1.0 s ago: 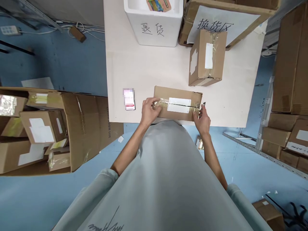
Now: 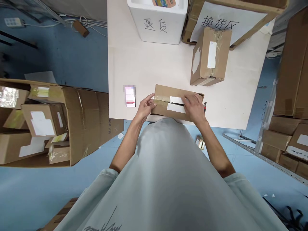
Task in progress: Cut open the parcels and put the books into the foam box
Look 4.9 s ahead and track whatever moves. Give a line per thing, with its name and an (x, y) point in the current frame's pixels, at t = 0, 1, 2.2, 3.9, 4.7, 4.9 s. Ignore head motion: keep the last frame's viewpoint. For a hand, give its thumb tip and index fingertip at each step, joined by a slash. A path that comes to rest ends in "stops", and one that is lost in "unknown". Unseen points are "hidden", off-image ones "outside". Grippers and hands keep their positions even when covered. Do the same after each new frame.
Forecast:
cardboard parcel with white label across taped seam: (177, 104) (181, 101) (180, 100) (178, 93) (176, 97) (176, 97)
red paperback book: hidden (181, 102) (181, 102) hidden (185, 97) (181, 91)
translucent white foam wrapping sheet: hidden (179, 100) (179, 100) hidden (188, 96) (186, 90)
left hand: (156, 104)/(156, 95) (166, 117)/(167, 114) (155, 111)/(153, 101) unknown
right hand: (187, 103)/(181, 96) (192, 92)/(189, 87) (185, 126)/(193, 103) (184, 116)/(191, 101) (185, 104)/(189, 91) (187, 100)/(186, 96)

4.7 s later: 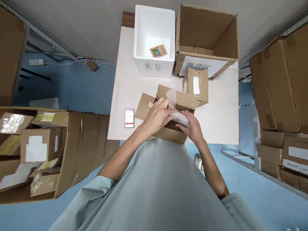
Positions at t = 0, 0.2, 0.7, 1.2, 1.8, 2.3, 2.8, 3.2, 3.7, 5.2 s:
red paperback book: (177, 117) (173, 113) (183, 110) (176, 112) (143, 92) (173, 101) (175, 108) (174, 106) (177, 104) (176, 109)
translucent white foam wrapping sheet: (179, 117) (176, 113) (187, 123) (196, 107) (164, 113) hidden hidden hidden (160, 114) (160, 114)
left hand: (176, 116)/(177, 115) (172, 116)/(172, 100) (158, 110)/(162, 99) (157, 112)/(153, 108) (126, 93)/(119, 94) (175, 105)/(172, 106) (159, 115)/(161, 109) (162, 115)/(161, 110) unknown
right hand: (178, 123)/(180, 112) (178, 120)/(178, 117) (194, 124)/(194, 122) (198, 115)/(197, 119) (171, 124)/(168, 116) (162, 120)/(168, 106) (191, 113)/(189, 103) (191, 110)/(189, 101) (168, 116)/(176, 104) (184, 110)/(182, 110)

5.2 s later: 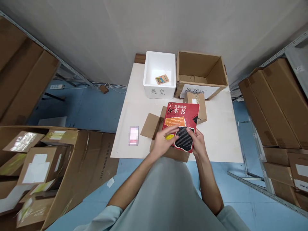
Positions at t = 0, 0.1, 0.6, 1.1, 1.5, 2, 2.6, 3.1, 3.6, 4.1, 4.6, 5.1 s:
cardboard parcel with white label across taped seam: (168, 142) (168, 142) (168, 142) (168, 142) (168, 142) (168, 142) (168, 142) (168, 142) (168, 142) (185, 144) outside hidden
red paperback book: (180, 126) (182, 125) (176, 124) (176, 136) (174, 126) (173, 126) (172, 142) (167, 70) (158, 75) stops
translucent white foam wrapping sheet: (166, 131) (166, 131) (166, 131) (166, 131) (166, 131) (166, 131) (166, 131) (166, 131) (166, 131) (179, 142) (249, 212) hidden
left hand: (180, 135)/(178, 126) (169, 126)/(165, 118) (168, 131)/(164, 121) (162, 130)/(159, 129) (161, 124)/(156, 123) (165, 117)/(157, 124) (157, 129)/(159, 133) (151, 70)/(142, 58) (139, 120)/(140, 123) (153, 127)/(159, 128) (230, 176)/(227, 169) (219, 173)/(217, 168)
right hand: (187, 128)/(185, 127) (190, 128)/(188, 126) (187, 130)/(184, 127) (189, 134)/(188, 127) (195, 126)/(194, 126) (191, 121)/(191, 127) (184, 129)/(182, 127) (181, 68)/(182, 66) (199, 133)/(200, 134) (191, 147)/(191, 146) (244, 229)/(239, 222) (233, 200)/(233, 199)

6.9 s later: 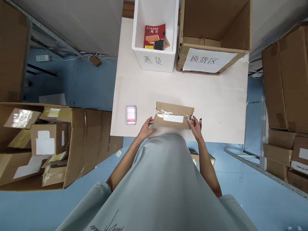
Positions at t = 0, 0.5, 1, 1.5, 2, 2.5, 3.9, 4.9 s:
cardboard parcel with clear tape and white labels: (174, 116) (174, 116) (171, 118) (171, 114) (172, 118) (171, 116) (177, 121) (168, 118)
left hand: (155, 129)/(152, 116) (156, 125)/(157, 119) (151, 119)/(153, 116) (152, 123)/(153, 119) (149, 125)/(150, 118) (154, 125)/(154, 121) (162, 125)/(160, 120) (152, 123)/(150, 118)
right hand: (188, 120)/(192, 115) (183, 127)/(188, 121) unknown

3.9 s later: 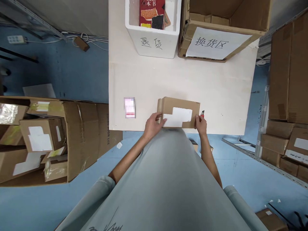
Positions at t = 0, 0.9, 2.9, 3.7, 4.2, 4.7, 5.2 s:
cardboard parcel with clear tape and white labels: (179, 114) (171, 112) (172, 114) (173, 114) (174, 114) (175, 114) (169, 115)
red and black utility knife: (203, 116) (203, 116) hidden (162, 113) (192, 116) (201, 119) (198, 118)
left hand: (165, 119)/(163, 114) (154, 117)/(151, 111) (157, 115)/(158, 112) (156, 116)/(159, 111) (155, 115)/(158, 110) (160, 113)/(159, 109) (165, 116)/(157, 103)
right hand: (196, 115)/(194, 117) (188, 117)/(187, 112) unknown

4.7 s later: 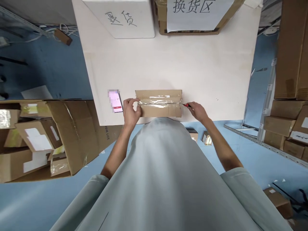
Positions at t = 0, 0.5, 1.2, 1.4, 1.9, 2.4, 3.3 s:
cardboard parcel with clear tape and white labels: (159, 104) (153, 105) (157, 104) (157, 103) (157, 103) (158, 104) (159, 104)
red and black utility knife: (189, 106) (187, 106) (188, 107) (184, 110) (182, 108) (182, 110) (151, 112)
left hand: (142, 104)/(141, 99) (147, 107)/(138, 93) (155, 107)/(149, 93) (168, 109)/(172, 97) (174, 109)/(179, 99) (176, 110)/(180, 101) (140, 96)/(143, 91)
right hand: (188, 105)/(186, 105) (187, 103)/(185, 106) (186, 111)/(185, 108) (184, 115)/(185, 108) (183, 112)/(184, 107) (182, 118)/(182, 112) (147, 117)/(149, 110)

